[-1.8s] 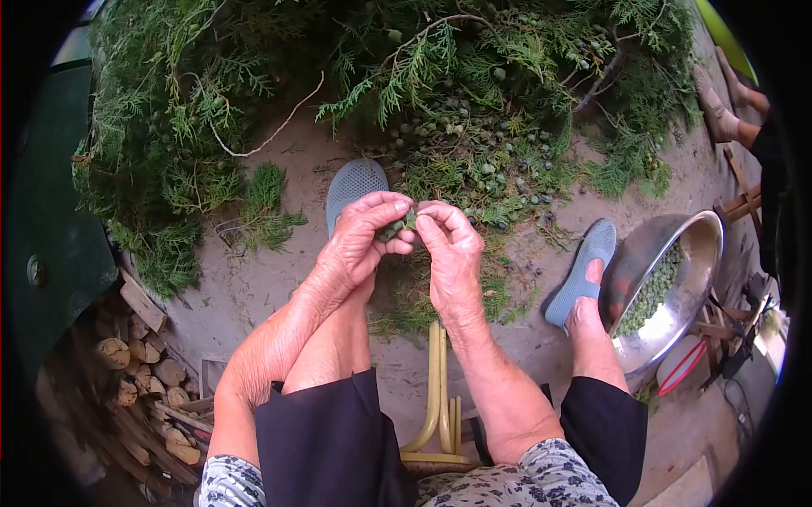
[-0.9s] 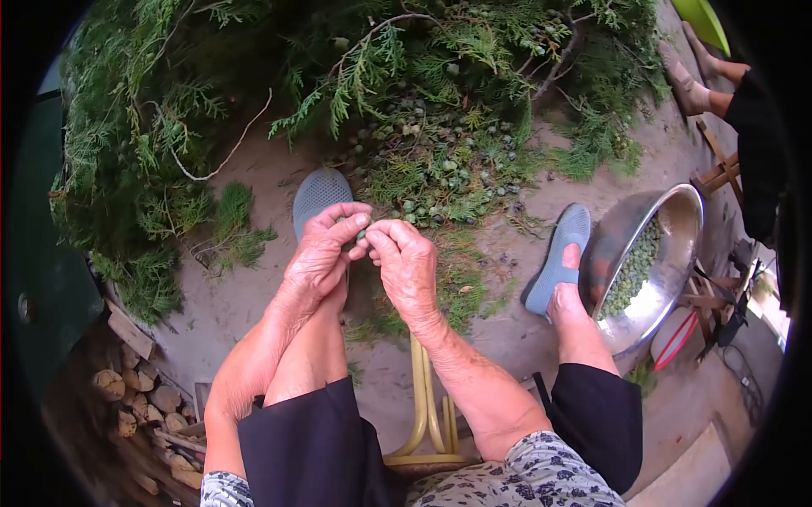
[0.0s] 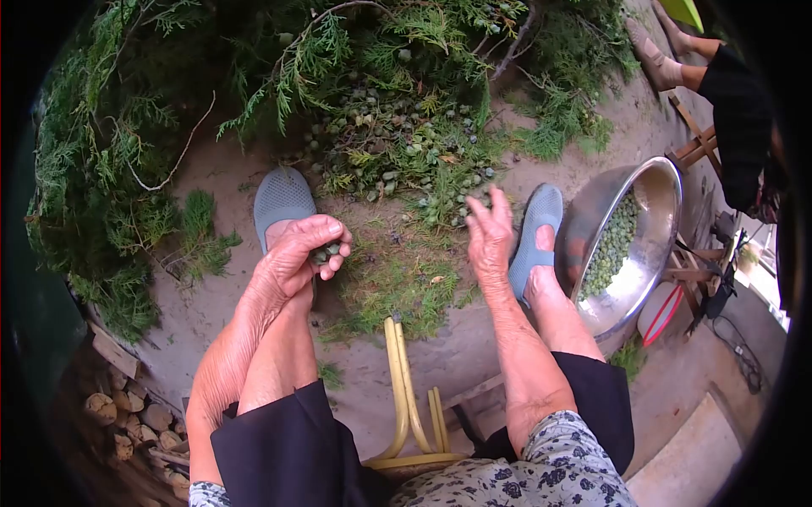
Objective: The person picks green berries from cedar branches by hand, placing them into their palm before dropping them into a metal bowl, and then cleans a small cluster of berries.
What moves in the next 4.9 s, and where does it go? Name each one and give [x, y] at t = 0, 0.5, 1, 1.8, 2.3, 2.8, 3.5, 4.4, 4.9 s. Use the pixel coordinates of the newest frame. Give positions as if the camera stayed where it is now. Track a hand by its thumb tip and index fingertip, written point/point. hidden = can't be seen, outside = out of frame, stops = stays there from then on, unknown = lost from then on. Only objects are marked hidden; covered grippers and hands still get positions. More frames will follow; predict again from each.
handful of green berries: [325, 252] [328, 258] [308, 252] hidden hidden hidden hidden hidden hidden
cedar sprig with berries: [447, 203] [427, 193] [560, 236] hidden hidden hidden hidden hidden hidden
left hand: [337, 221]/[341, 235] [342, 227]/[343, 242] [322, 215]/[335, 216] unknown
right hand: [469, 216]/[468, 196] [424, 207]/[436, 190] [502, 175]/[496, 173] unknown

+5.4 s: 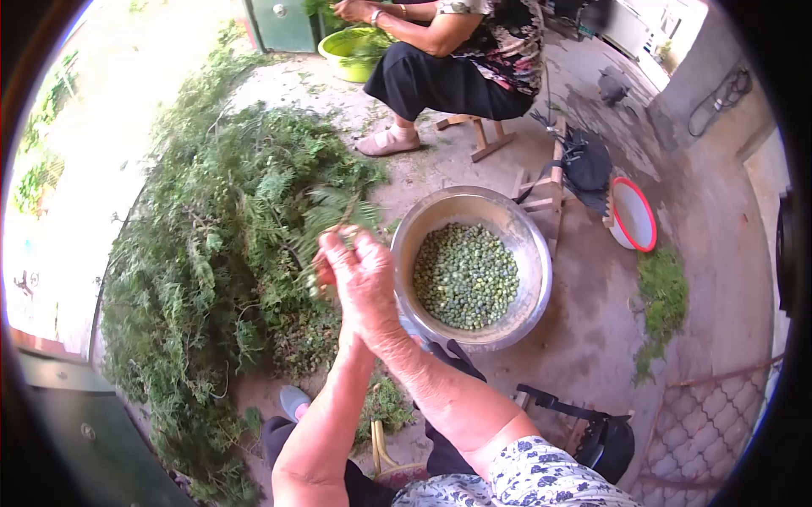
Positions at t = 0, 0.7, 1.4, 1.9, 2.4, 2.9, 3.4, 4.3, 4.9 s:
handful of green berries: hidden hidden hidden [248, 320] [251, 348] hidden hidden hidden hidden
cedar sprig with berries: [332, 231] [291, 266] [288, 263] [294, 275] hidden hidden hidden hidden hidden
left hand: [381, 280]/[375, 263] [271, 298]/[274, 296] [270, 295]/[275, 294] [227, 307]/[240, 302] [224, 336]/[258, 324] [233, 336]/[253, 331] [215, 363]/[225, 361] [205, 381]/[216, 378] [301, 386]/[308, 385]
right hand: [327, 235]/[327, 239] [292, 264]/[293, 273] [285, 264]/[285, 268] [303, 254]/[304, 261] [304, 315]/[290, 335] [455, 248]/[441, 254] [368, 342]/[370, 335] [360, 367]/[355, 361] [334, 370]/[330, 366]

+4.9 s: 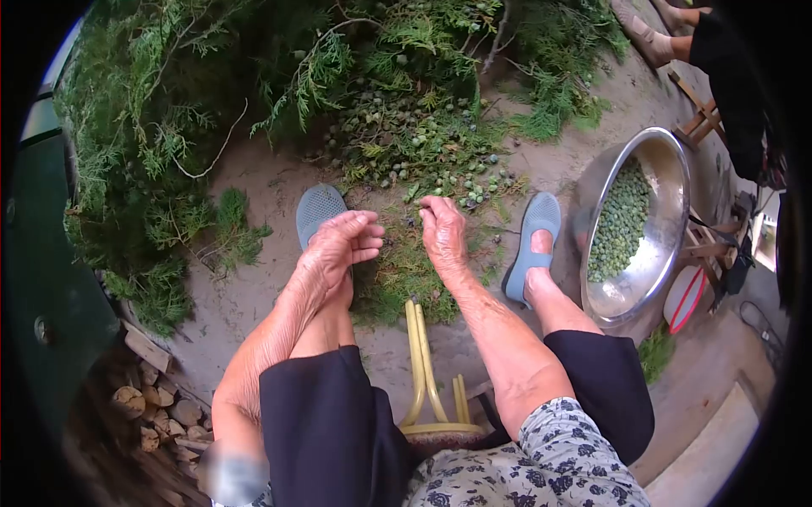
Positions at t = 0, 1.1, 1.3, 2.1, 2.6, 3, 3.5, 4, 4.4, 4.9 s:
small twig with berry cluster: hidden hidden hidden hidden hidden hidden hidden [411, 201] [408, 196] [390, 202]
left hand: [361, 211]/[370, 212] [350, 209]/[361, 219] [357, 213]/[366, 220] [346, 210]/[359, 218] [346, 211]/[359, 220] [339, 207]/[357, 220] [349, 210]/[364, 220] stops
right hand: [426, 212]/[424, 202] [393, 181]/[393, 163] [413, 205]/[411, 188] [386, 206]/[393, 194] [380, 201]/[380, 187] [402, 193]/[404, 186] [431, 191]/[432, 175] [427, 204]/[429, 194] [415, 194]/[416, 183] [396, 206]/[402, 195]

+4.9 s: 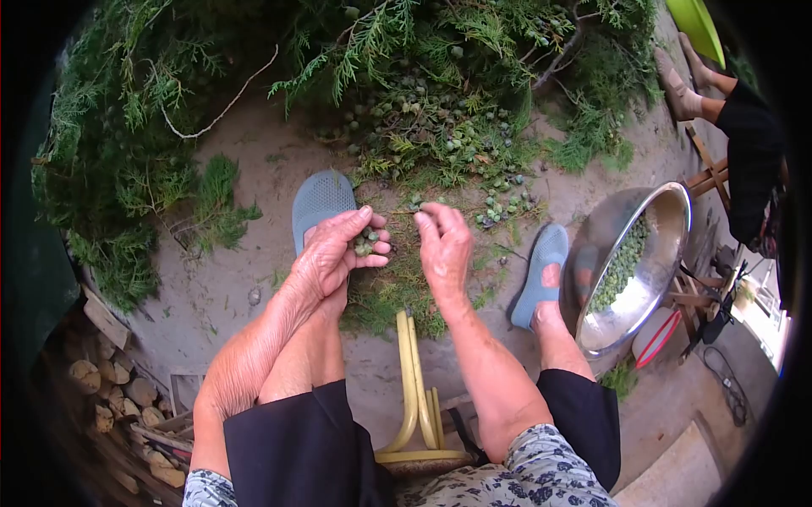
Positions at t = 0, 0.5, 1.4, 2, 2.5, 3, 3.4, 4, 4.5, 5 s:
right hand: [419, 213]/[427, 202] [399, 230]/[405, 208] [423, 228]/[424, 222] [450, 230]/[461, 209] [450, 211]/[452, 198] [436, 219]/[439, 209] [428, 226]/[431, 215] [428, 226]/[431, 221] [419, 214]/[425, 207] [426, 215]/[432, 204]

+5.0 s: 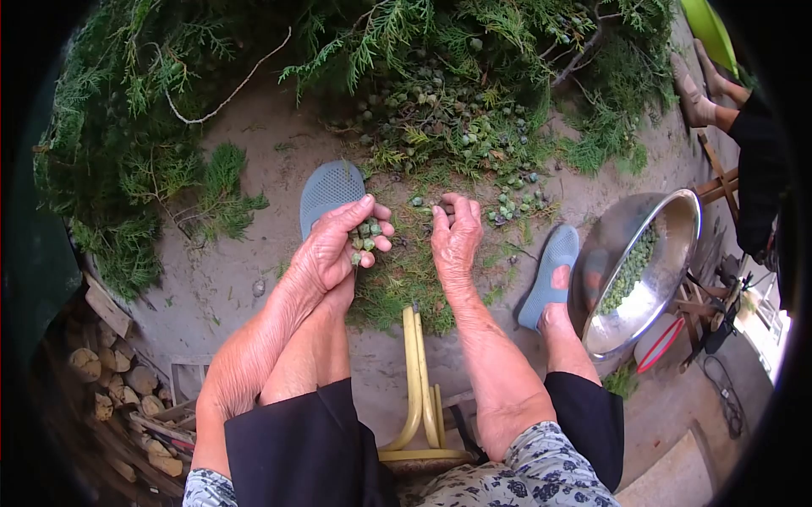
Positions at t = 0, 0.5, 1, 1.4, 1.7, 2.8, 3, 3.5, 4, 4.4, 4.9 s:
handful of green berries: [364, 237] [356, 233] [357, 232] [364, 235] [376, 253] stops
left hand: [367, 197]/[382, 214] [348, 195]/[372, 205] [352, 195]/[373, 203] [356, 197]/[374, 205] [385, 218]/[395, 229] [396, 221]/[407, 235] [395, 222]/[402, 239] [398, 229]/[403, 238] [392, 222]/[400, 233] stops
right hand: [438, 210]/[445, 199] [439, 212]/[444, 198] [420, 211]/[423, 194] [389, 251]/[395, 237] [465, 231]/[469, 226] [416, 268]/[423, 253] [459, 261]/[464, 252] [454, 257]/[461, 251] [424, 254]/[434, 235] [428, 267]/[434, 251] [521, 223]/[526, 214]

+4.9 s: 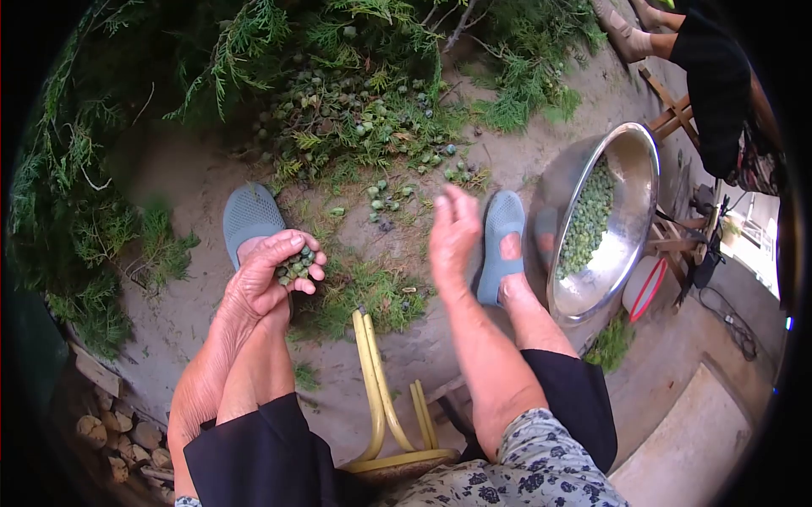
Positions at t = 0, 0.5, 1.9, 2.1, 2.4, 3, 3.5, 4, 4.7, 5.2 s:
handful of green berries: [296, 266] [303, 267] [312, 257] [310, 256] [311, 254] [308, 251] stops
left hand: [299, 237]/[312, 242] [311, 238]/[322, 246] [314, 223]/[326, 232] [314, 224]/[325, 233] [314, 222]/[326, 231] [309, 215]/[322, 227] [308, 217]/[321, 227] [308, 216]/[320, 233] [306, 218]/[321, 230] [301, 214]/[319, 226]
right hand: [442, 200]/[447, 189] [465, 184]/[472, 175] [445, 173]/[455, 164] [448, 175]/[456, 168] [451, 151]/[459, 147] [404, 216]/[408, 208] [409, 266]/[419, 247] [406, 197]/[410, 185] [384, 189]/[381, 176] [370, 200]/[377, 184]

